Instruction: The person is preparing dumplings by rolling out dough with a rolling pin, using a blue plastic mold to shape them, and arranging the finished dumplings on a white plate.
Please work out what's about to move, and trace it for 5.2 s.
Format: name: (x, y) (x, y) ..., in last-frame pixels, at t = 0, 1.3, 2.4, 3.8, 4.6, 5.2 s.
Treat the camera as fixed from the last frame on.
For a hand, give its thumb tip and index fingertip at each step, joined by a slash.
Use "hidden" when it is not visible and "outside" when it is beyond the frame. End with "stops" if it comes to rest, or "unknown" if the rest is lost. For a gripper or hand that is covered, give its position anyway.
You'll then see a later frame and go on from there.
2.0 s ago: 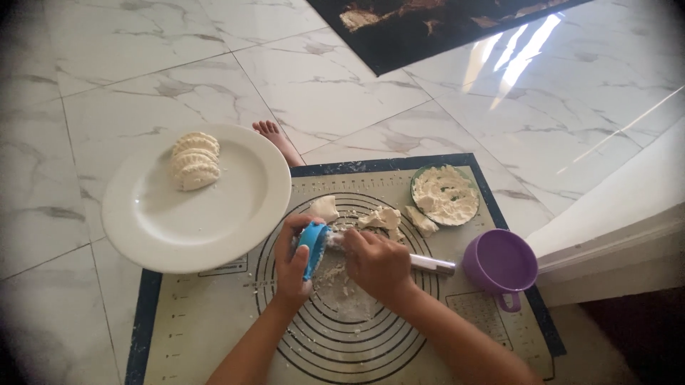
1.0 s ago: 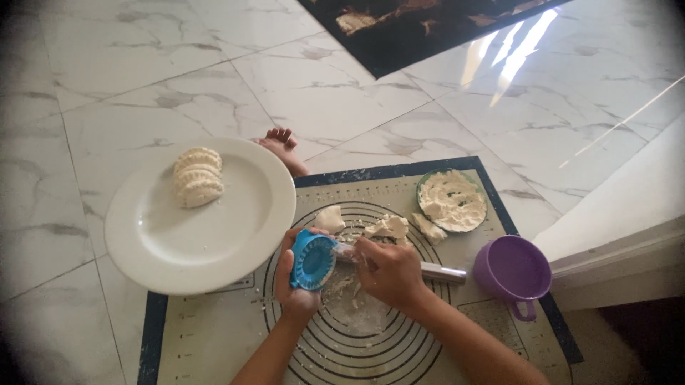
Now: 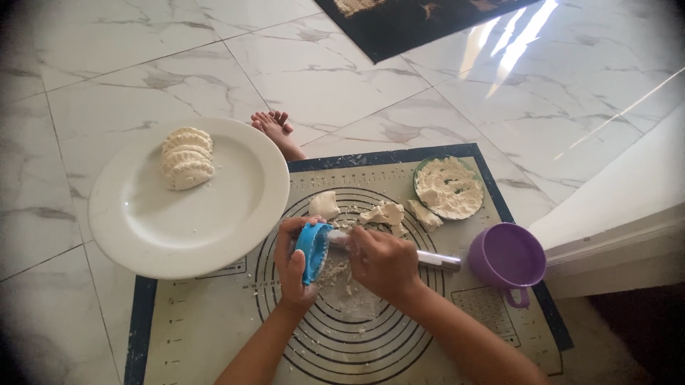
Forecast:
white plastic utensil: (424, 257) (412, 273) (420, 250) (419, 248) (418, 263) (419, 255)
left hand: (300, 256)/(315, 222) (313, 260)/(317, 224) (301, 243)/(327, 219) (307, 241)/(329, 219) (304, 235)/(328, 214) (296, 231)/(317, 210)
right hand: (351, 236)/(354, 242) (336, 259)/(342, 263) (339, 267)/(338, 263) (339, 261)/(337, 256) (347, 256)/(344, 254) (342, 257)/(345, 254)

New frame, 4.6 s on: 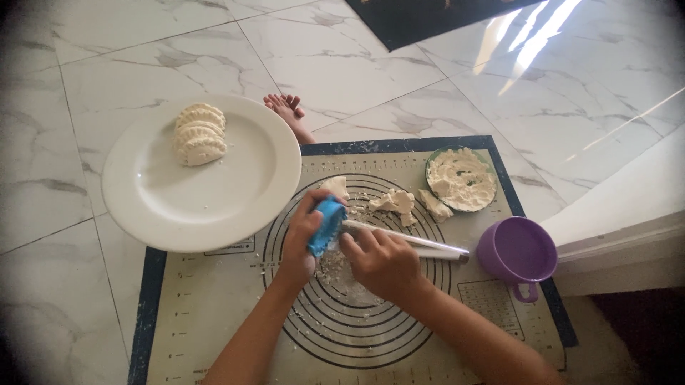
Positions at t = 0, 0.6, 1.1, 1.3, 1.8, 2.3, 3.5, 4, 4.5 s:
blue plastic dumpling mold: (326, 226) (324, 222) (321, 220) (328, 224) (333, 226) (328, 226) (337, 234) (333, 243) (330, 224)
white plastic utensil: (426, 252) (429, 244) (432, 255) (439, 244) (437, 256) (432, 259) (432, 271) (425, 274) (354, 224)
left hand: (317, 216)/(341, 198) (309, 213)/(329, 194) (298, 207)/(322, 190) (309, 214)/(329, 196) (322, 219)/(334, 198) (312, 219)/(328, 200) (331, 238)/(336, 206) (323, 248)/(333, 213) (322, 223)/(327, 196)
right hand: (355, 242)/(352, 241) (351, 242)/(354, 239) (360, 234)/(356, 230) (364, 229)/(366, 232) (365, 228)/(366, 224) (363, 233)/(362, 228) (356, 241)/(359, 235) (351, 243)/(349, 233) (360, 223)/(374, 231)

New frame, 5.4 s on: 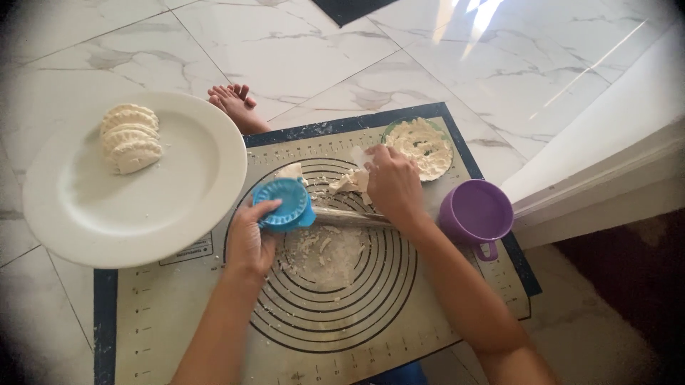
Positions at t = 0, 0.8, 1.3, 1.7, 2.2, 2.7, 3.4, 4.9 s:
blue plastic dumpling mold: (283, 204) (260, 187) (262, 184) (261, 175) stops
white plastic utensil: (361, 157) (357, 160) (363, 153) (358, 155) (366, 176) (341, 185) stops
smooth dough lump: (290, 172) (290, 172) (290, 172) (290, 172) (290, 172) (290, 181) (289, 194) (289, 201)
left hand: (277, 201)/(269, 191) (247, 185)/(220, 178) (276, 200)/(226, 186) (311, 211)/(259, 179) (299, 208)/(287, 183) (302, 202)/(283, 179) (306, 204)/(285, 173) (311, 209)/(300, 188)
right hand: (371, 163)/(369, 155) (348, 188)/(343, 175) (365, 164)/(361, 144) (363, 161)/(356, 148) (361, 166)/(349, 165) (310, 205)/(296, 168) (307, 205)/(301, 180) (333, 176)/(323, 174)

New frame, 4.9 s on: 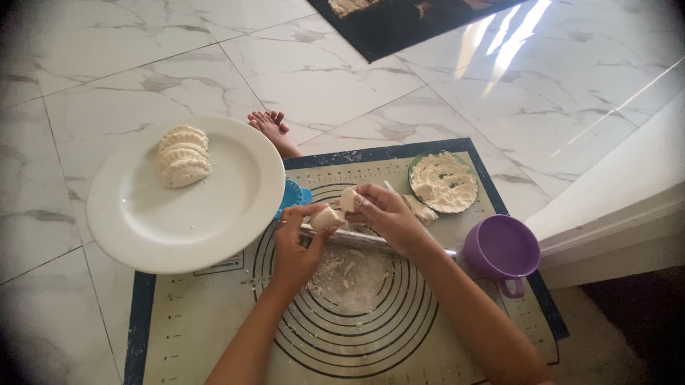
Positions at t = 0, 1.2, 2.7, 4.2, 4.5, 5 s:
smooth dough lump: (324, 219) (319, 215) (308, 206) stops
ragged dough piece: (349, 200) (342, 214) (336, 220) stops
left hand: (337, 227)/(327, 207) (329, 222)/(322, 201) (317, 211)/(309, 190) (321, 214)/(318, 201) (318, 215)/(316, 201) (314, 223)/(317, 208)
right hand: (359, 196)/(348, 194) (346, 212)/(337, 209) (341, 227)/(332, 215) (362, 194)/(356, 183) (357, 199)/(347, 186) (364, 222)/(328, 204)

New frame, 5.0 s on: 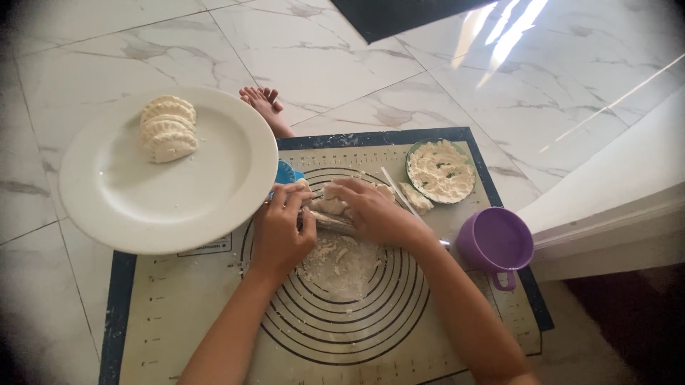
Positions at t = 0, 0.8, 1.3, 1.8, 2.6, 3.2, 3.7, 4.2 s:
steel rolling pin: (342, 226) (342, 226) (342, 226) (342, 226) (356, 225) (375, 205) (401, 171) (411, 191)
ragged dough piece: (332, 203) (322, 206) (313, 211) (329, 223) (338, 252) stops
left hand: (309, 210)/(312, 194) (305, 218)/(315, 206) (303, 224)/(308, 210) (304, 224)/(311, 202) (320, 218)/(326, 206) (314, 195)/(315, 175) (333, 209)/(327, 191) (345, 239)/(341, 215)
right hand: (361, 211)/(324, 190) (339, 213)/(313, 208) (328, 218)/(309, 214) (344, 229)/(323, 217) (371, 238)/(366, 214) (400, 215)/(390, 213) (401, 185)/(411, 182) (403, 186)/(413, 186)

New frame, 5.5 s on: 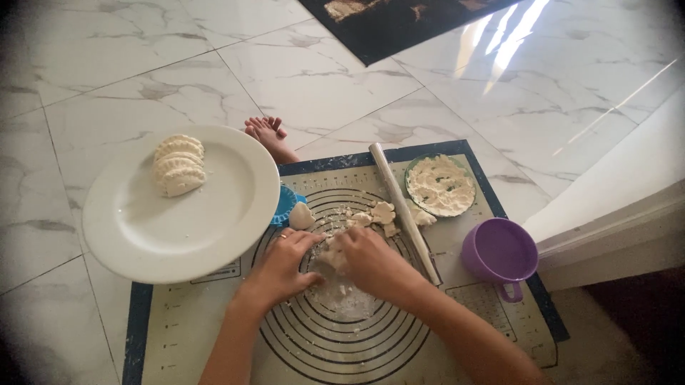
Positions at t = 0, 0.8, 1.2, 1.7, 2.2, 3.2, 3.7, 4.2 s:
ragged dough piece: (331, 255) (323, 250) (320, 242) (322, 236) (321, 234) (325, 246) (322, 238) (321, 232)
left hand: (322, 279)/(321, 238) (323, 253)/(322, 240) (324, 244)/(318, 243) (320, 237)/(318, 239) (320, 239)/(315, 238) (324, 251)/(319, 240) (323, 239)/(318, 240) (320, 239)/(320, 233)
right hand: (335, 266)/(332, 239) (333, 254)/(329, 244) (335, 241)/(328, 238) (337, 241)/(327, 237) (334, 239)/(328, 232) (329, 249)/(326, 241) (330, 240)/(325, 237) (332, 237)/(329, 232)

